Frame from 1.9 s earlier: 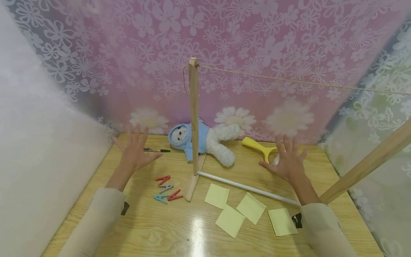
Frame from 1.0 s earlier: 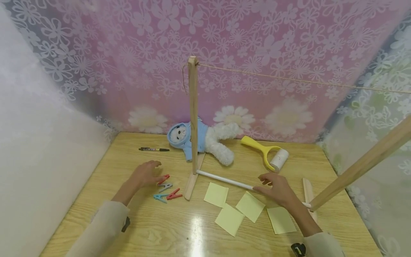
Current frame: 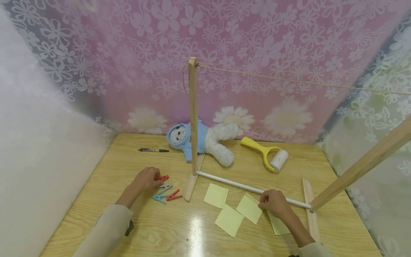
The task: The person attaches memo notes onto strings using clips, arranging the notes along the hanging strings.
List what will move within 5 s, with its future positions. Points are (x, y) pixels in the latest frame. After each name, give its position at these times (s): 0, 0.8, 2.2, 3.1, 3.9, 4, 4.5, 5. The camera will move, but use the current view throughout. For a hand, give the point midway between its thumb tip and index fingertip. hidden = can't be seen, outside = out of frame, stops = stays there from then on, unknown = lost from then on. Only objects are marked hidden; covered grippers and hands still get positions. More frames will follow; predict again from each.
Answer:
red clothespin: (163, 178) (166, 169) (187, 99) (216, 62) (213, 70) (213, 70) (214, 70) (217, 70)
yellow memo note: (250, 208) (247, 197) (227, 126) (217, 93) stops
left hand: (166, 181) (171, 167) (195, 101) (221, 51) (221, 62) (222, 62) (223, 64) (226, 62)
right hand: (264, 205) (262, 194) (235, 133) (223, 103) stops

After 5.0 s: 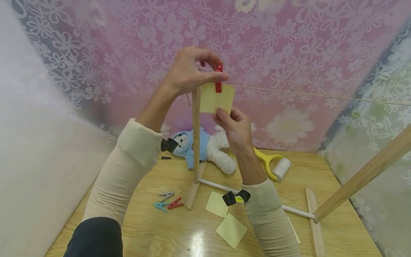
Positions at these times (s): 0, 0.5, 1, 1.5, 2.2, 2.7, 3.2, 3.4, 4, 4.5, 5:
gray clothespin: (167, 196) (167, 196) (167, 196) (167, 196) (167, 196) (167, 195) (166, 195) (166, 196) (167, 193) (166, 179) (178, 143)
yellow memo note: (217, 204) (217, 204) (217, 204) (217, 204) (217, 204) (217, 204) (219, 207) (220, 204) (228, 197) (236, 186) (242, 165)
left hand: (228, 72) (225, 68) (192, 79) (173, 130) (169, 180) (167, 197) (168, 197) (169, 196) (168, 195) (170, 176) (183, 145)
right hand: (222, 109) (222, 110) (231, 126) (242, 169) (236, 200) (232, 205) (233, 202) (233, 199) (239, 192) (248, 187) (251, 175)

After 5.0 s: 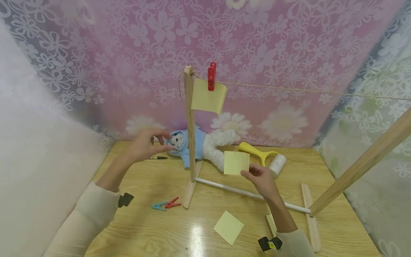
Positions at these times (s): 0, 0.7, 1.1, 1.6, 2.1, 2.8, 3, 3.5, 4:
gray clothespin: (170, 143) (203, 109) (230, 88) (247, 79) (246, 83) stops
yellow memo note: (236, 163) (243, 130) (245, 115) (245, 108) stops
left hand: (178, 144) (211, 111) (239, 85) (259, 71) (257, 74) stops
right hand: (247, 172) (250, 139) (252, 126) (252, 119) stops

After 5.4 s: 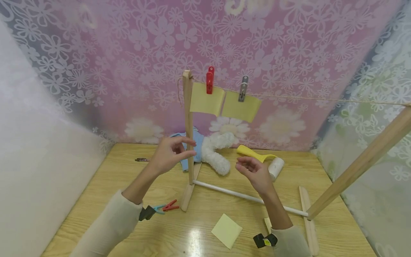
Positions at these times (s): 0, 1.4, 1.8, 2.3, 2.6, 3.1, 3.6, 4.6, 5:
red clothespin: (171, 206) (172, 203) (172, 202) (171, 202) (171, 202) (169, 189) (174, 175) (234, 135) (267, 109)
yellow memo note: (227, 231) (225, 231) (225, 231) (224, 232) (224, 231) (228, 221) (243, 198) (272, 144) (286, 127)
left hand: (200, 149) (181, 204) (181, 204) (180, 204) (180, 203) (178, 188) (182, 171) (238, 134) (272, 106)
right hand: (241, 163) (231, 220) (231, 221) (230, 222) (229, 222) (240, 215) (256, 198) (277, 152) (286, 137)

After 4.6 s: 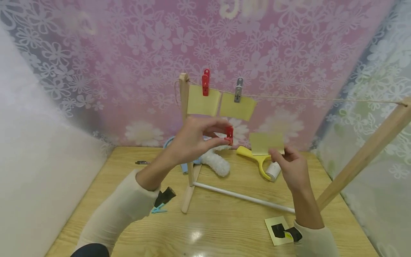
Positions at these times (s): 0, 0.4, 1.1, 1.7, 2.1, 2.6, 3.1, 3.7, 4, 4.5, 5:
red clothespin: (229, 136) (259, 109) (281, 91) (279, 93) (278, 96) stops
yellow memo note: (267, 143) (278, 127) (279, 120) (280, 118) (279, 117) (277, 115) stops
left hand: (234, 135) (266, 106) (288, 88) (285, 88) (286, 93) (285, 91) (285, 87) (277, 89) (250, 125) (204, 167) (170, 191)
right hand: (275, 152) (282, 136) (283, 130) (283, 126) (283, 124) (280, 122) (280, 124) (282, 126) (283, 132) (275, 156) (272, 197)

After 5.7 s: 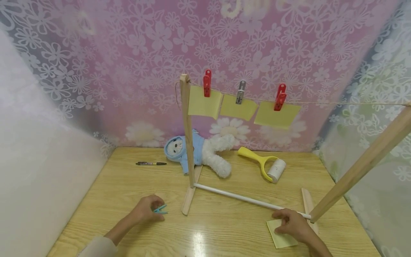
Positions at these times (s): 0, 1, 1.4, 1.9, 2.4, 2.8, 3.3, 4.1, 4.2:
blue clothespin: (160, 210) (161, 209) (167, 200) (182, 187) (206, 175) (230, 168) (268, 150) (328, 95) (328, 93)
yellow memo note: (281, 234) (279, 237) (281, 238) (278, 222) (282, 192) (288, 178) (309, 157) (336, 139) (334, 136)
left hand: (169, 210) (171, 210) (175, 201) (190, 188) (213, 176) (235, 168) (273, 149) (332, 91) (332, 89)
right hand: (276, 222) (277, 229) (278, 230) (278, 214) (284, 187) (288, 177) (305, 163) (316, 140) (315, 138)

